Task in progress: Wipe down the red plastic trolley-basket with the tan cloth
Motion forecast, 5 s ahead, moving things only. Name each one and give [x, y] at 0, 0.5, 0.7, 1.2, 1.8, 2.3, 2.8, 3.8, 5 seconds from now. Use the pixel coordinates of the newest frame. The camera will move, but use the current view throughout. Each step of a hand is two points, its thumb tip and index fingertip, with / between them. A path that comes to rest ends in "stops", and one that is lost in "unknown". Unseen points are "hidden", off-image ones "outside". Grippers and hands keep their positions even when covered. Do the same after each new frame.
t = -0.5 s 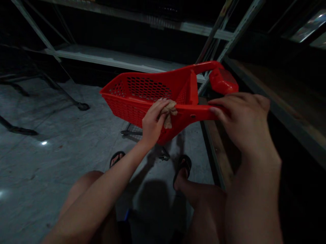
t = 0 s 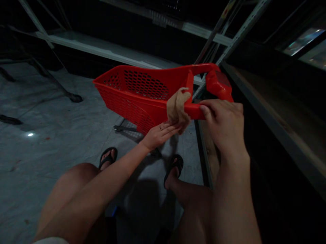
red plastic shopping trolley: [155, 98] [151, 98] [150, 98] [150, 97] [143, 98] [141, 99] [154, 107] [159, 107] [167, 105]
tan cloth: [178, 108] [175, 83] [162, 108] [157, 115] [156, 110] [150, 118] [132, 107] [111, 101] [137, 102]
left hand: [171, 132]/[181, 127] [167, 124]/[175, 116] [162, 133]/[169, 128] [155, 121]/[161, 110] [152, 118]/[151, 107] [151, 124]/[152, 118] [130, 110]/[132, 104] [109, 109]/[112, 101] [134, 105]/[135, 101]
right hand: [203, 105]/[197, 108] [198, 106]/[193, 107] [199, 105]/[194, 106] [192, 102]/[188, 103] [182, 100]/[182, 103] [183, 100]/[183, 102] [214, 114]/[205, 112] [186, 107]/[185, 113] [190, 110]/[181, 110]

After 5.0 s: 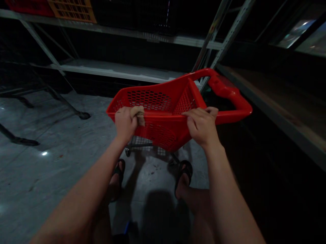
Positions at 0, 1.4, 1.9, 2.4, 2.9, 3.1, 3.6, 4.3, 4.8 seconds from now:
red plastic shopping trolley: [166, 114] [162, 113] [163, 108] [167, 113] [170, 112] [171, 110] [174, 109] [171, 108] [172, 104]
tan cloth: [138, 114] [120, 118] [173, 119] [162, 123] [135, 125] [143, 126] [157, 142] [150, 133] [171, 145]
left hand: [136, 117]/[137, 114] [114, 117]/[117, 112] [165, 119]/[167, 115] [157, 123]/[159, 118] [130, 124]/[131, 121] [138, 126]/[137, 124] [150, 142]/[155, 135] [145, 129]/[149, 125] [172, 141]/[169, 134]
right hand: [187, 116]/[180, 117] [217, 108]/[211, 111] [193, 111]/[192, 113] [200, 115]/[198, 118] [168, 121]/[170, 122] [154, 120]/[155, 125] [177, 120]/[178, 128] [160, 133]/[161, 138] [172, 121]/[169, 132]

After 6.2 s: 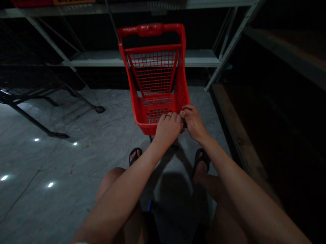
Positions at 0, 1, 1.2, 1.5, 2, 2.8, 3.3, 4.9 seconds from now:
red plastic shopping trolley: [157, 88] [168, 88] [167, 90] [172, 96] [172, 99] [170, 101] [166, 102] [152, 105]
tan cloth: [182, 117] [189, 140] [199, 140] [197, 146] [162, 117] [166, 121] [140, 99] [112, 99]
left hand: [181, 122]/[178, 119] [186, 126]/[185, 123] [198, 134]/[194, 128] [185, 132]/[187, 132] [153, 107]/[159, 97] [161, 112]/[166, 107] [137, 105]/[142, 92] [119, 102]/[100, 94]
right hand: [185, 112]/[179, 122] [186, 112]/[183, 124] [199, 113]/[191, 126] [216, 121]/[198, 125] [203, 121]/[199, 128] [199, 124]/[199, 131] [197, 121]/[196, 128] [167, 130]/[165, 127]

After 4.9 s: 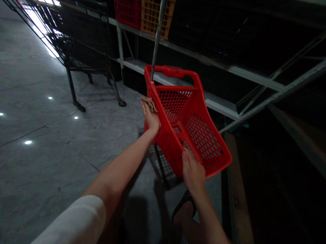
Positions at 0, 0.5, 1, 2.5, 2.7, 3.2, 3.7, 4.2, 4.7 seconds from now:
red plastic shopping trolley: [181, 125] [182, 123] [187, 119] [196, 126] [200, 125] [191, 124] [186, 114] [182, 114] [177, 111]
tan cloth: [150, 104] [161, 116] [176, 132] [202, 165] [192, 156] [196, 156] [172, 147] [188, 148] [160, 142]
right hand: [185, 152]/[181, 148] [190, 149]/[184, 146] [199, 138]/[179, 136] [216, 171]/[208, 160] [194, 160]/[192, 147] [203, 159]/[199, 156] [177, 152]/[176, 145] [198, 148]/[190, 142] [163, 153]/[159, 145]

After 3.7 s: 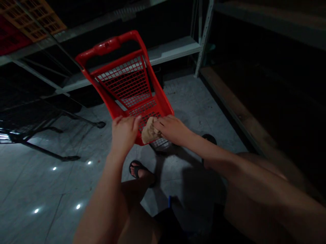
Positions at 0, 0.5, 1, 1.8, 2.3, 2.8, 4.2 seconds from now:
red plastic shopping trolley: [133, 94] [132, 97] [128, 97] [147, 94] [155, 96] [167, 94] [169, 98]
tan cloth: [150, 130] [164, 119] [136, 136] [153, 138] [175, 111] [159, 123] [185, 113]
left hand: [141, 117]/[140, 124] [146, 135]/[145, 140] [126, 123]/[121, 138] [148, 132]/[146, 140] [156, 143]/[145, 145] [149, 133]/[146, 135] [146, 114]/[144, 118]
right hand: [157, 130]/[152, 125] [170, 112]/[161, 113] [146, 142]/[138, 139] [157, 134]/[144, 131] [179, 103]/[172, 103] [165, 113]/[161, 113] [204, 99]/[195, 93]

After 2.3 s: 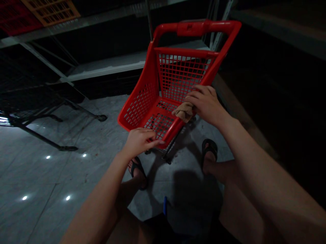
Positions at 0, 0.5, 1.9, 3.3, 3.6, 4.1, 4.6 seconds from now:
red plastic shopping trolley: [167, 94] [178, 93] [180, 98] [171, 88] [172, 84] [181, 86] [180, 87]
tan cloth: [184, 112] [167, 122] [197, 114] [155, 119] [169, 116] [180, 109] hidden
left hand: [163, 141]/[151, 142] [155, 131]/[152, 132] [155, 112]/[151, 115] [149, 116]/[150, 120] [152, 117]/[153, 121] [152, 119]/[152, 122] [153, 124]/[150, 127]
right hand: [190, 104]/[182, 103] [174, 112]/[170, 112] [220, 102]/[211, 96] [155, 124]/[156, 120] [178, 107]/[181, 106] [175, 111]/[177, 108] unknown

